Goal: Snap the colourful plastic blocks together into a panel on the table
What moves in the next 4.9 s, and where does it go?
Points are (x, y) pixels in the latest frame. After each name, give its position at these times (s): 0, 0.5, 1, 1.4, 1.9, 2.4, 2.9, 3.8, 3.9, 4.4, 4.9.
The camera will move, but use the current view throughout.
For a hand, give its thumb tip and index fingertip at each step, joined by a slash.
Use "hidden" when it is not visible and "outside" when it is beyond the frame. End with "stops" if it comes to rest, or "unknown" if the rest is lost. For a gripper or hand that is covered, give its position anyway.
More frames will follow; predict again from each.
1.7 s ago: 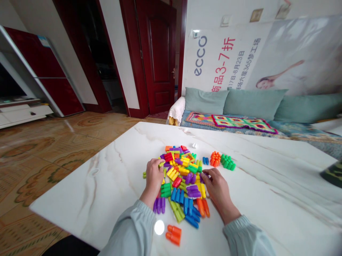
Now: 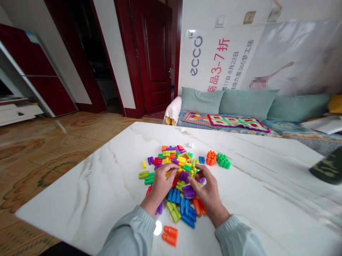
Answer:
lime green block: (193, 171) (184, 172) (184, 172) (184, 172) (184, 172) (184, 172) (184, 172) (184, 172) (184, 172) hidden hidden
left hand: (176, 170)/(180, 169) (178, 170)/(181, 166) (178, 170)/(182, 167) (178, 171)/(181, 168) (177, 170)/(180, 168) (177, 171)/(180, 168) (177, 171)/(180, 168) (180, 182)/(185, 167) (180, 181)/(187, 168) (171, 169)/(177, 159) (165, 171)/(167, 168)
right hand: (190, 178)/(193, 168) (205, 169)/(204, 165) (211, 170)/(207, 160) (210, 168)/(205, 158) (211, 169)/(207, 159) (212, 169)/(208, 159) (212, 169)/(206, 160) (194, 176)/(192, 170) (190, 178)/(189, 169) (189, 178)/(187, 168) (196, 173)/(193, 174)

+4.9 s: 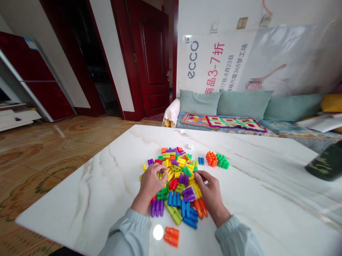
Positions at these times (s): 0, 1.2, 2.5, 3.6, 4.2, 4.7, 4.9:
yellow block: (162, 174) (186, 174) (213, 168) stops
left hand: (165, 173)/(167, 170) (185, 176)/(181, 169) (176, 170)/(176, 169) (187, 186)/(188, 179) (186, 180)/(189, 168) (185, 176)/(186, 169) (185, 177)/(186, 172)
right hand: (196, 174)/(193, 175) (187, 180)/(187, 168) (218, 171)/(218, 169) (196, 179)/(202, 185) (194, 171)/(197, 171) (193, 171)/(193, 174) (195, 169)/(192, 166)

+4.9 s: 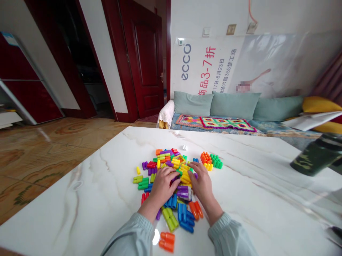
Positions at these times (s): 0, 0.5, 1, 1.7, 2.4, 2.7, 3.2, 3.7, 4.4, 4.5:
yellow block: hidden (191, 164) (186, 172) (183, 174) (194, 169) (209, 171) (209, 169) stops
right hand: (190, 170)/(187, 167) (190, 166)/(188, 162) (186, 177)/(190, 175) (185, 180)/(188, 176) (197, 174)/(199, 169) (211, 174)/(213, 171) (212, 172)/(213, 169) (202, 173)/(202, 166) (188, 179)/(186, 173) (186, 178)/(186, 175)

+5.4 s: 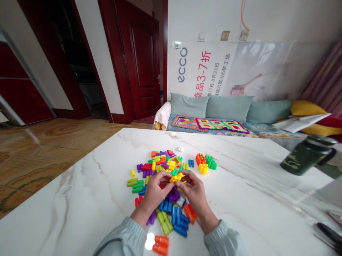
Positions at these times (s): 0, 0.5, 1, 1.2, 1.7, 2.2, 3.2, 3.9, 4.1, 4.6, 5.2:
yellow block: (177, 178) (205, 174) stops
white block: (194, 191) (194, 191) (194, 191) (194, 191) (191, 186) (184, 173) hidden (176, 185) stops
left hand: (174, 182)/(172, 179) (169, 176)/(169, 172) (168, 176)/(170, 174) (165, 174)/(167, 168) (165, 179)/(166, 165) (169, 175)/(172, 168) (170, 179)/(170, 170) (162, 171)/(166, 166) (164, 172)/(166, 167) (171, 179)/(171, 170) (176, 185)/(177, 172)
right hand: (176, 182)/(179, 176) (206, 176)/(209, 172) (205, 174)/(208, 170) (200, 172)/(203, 172) (189, 187)/(190, 175) (181, 175)/(184, 166) (176, 180)/(173, 179) (177, 180)/(175, 176) (185, 175)/(183, 170) (187, 176)/(183, 171) (182, 178)/(180, 169)

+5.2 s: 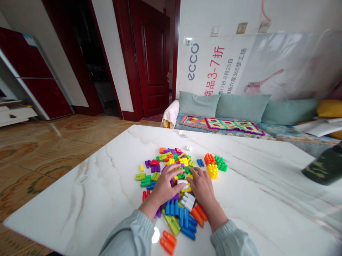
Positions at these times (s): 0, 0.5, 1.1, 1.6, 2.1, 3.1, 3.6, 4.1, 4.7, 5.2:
white block: (183, 184) (181, 179) stops
green block: (185, 171) (187, 172) (183, 173) (229, 169) (223, 170) stops
left hand: (184, 183)/(186, 171) (179, 178)/(184, 170) (182, 178)/(185, 173) (181, 178)/(184, 173) (181, 177)/(184, 173) (180, 177)/(183, 174) (175, 179)/(174, 164) (170, 173)/(173, 165) (173, 173)/(174, 165) (175, 157)/(177, 152)
right hand: (189, 177)/(188, 168) (193, 173)/(190, 171) (185, 177)/(186, 174) (234, 172)/(235, 169) (227, 173)/(226, 170) (224, 174)/(221, 173) (181, 180)/(183, 170) (187, 180)/(180, 165) (184, 179)/(185, 171) (183, 178)/(185, 174)

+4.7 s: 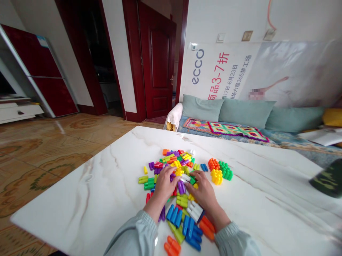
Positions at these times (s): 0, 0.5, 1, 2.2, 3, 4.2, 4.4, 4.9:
green block: hidden hidden hidden (187, 173) (188, 176) (229, 178) stops
left hand: (177, 176)/(178, 168) (180, 160)/(182, 155) (182, 164)/(183, 160) (190, 178)/(187, 173) (190, 180)/(190, 175) (185, 176)/(185, 175) stops
right hand: (188, 183)/(189, 175) (188, 182)/(189, 177) (189, 182)/(189, 178) (195, 179)/(194, 174) (193, 182)/(192, 177) (234, 179)/(232, 176) (233, 179)/(231, 176) (232, 175)/(231, 173)

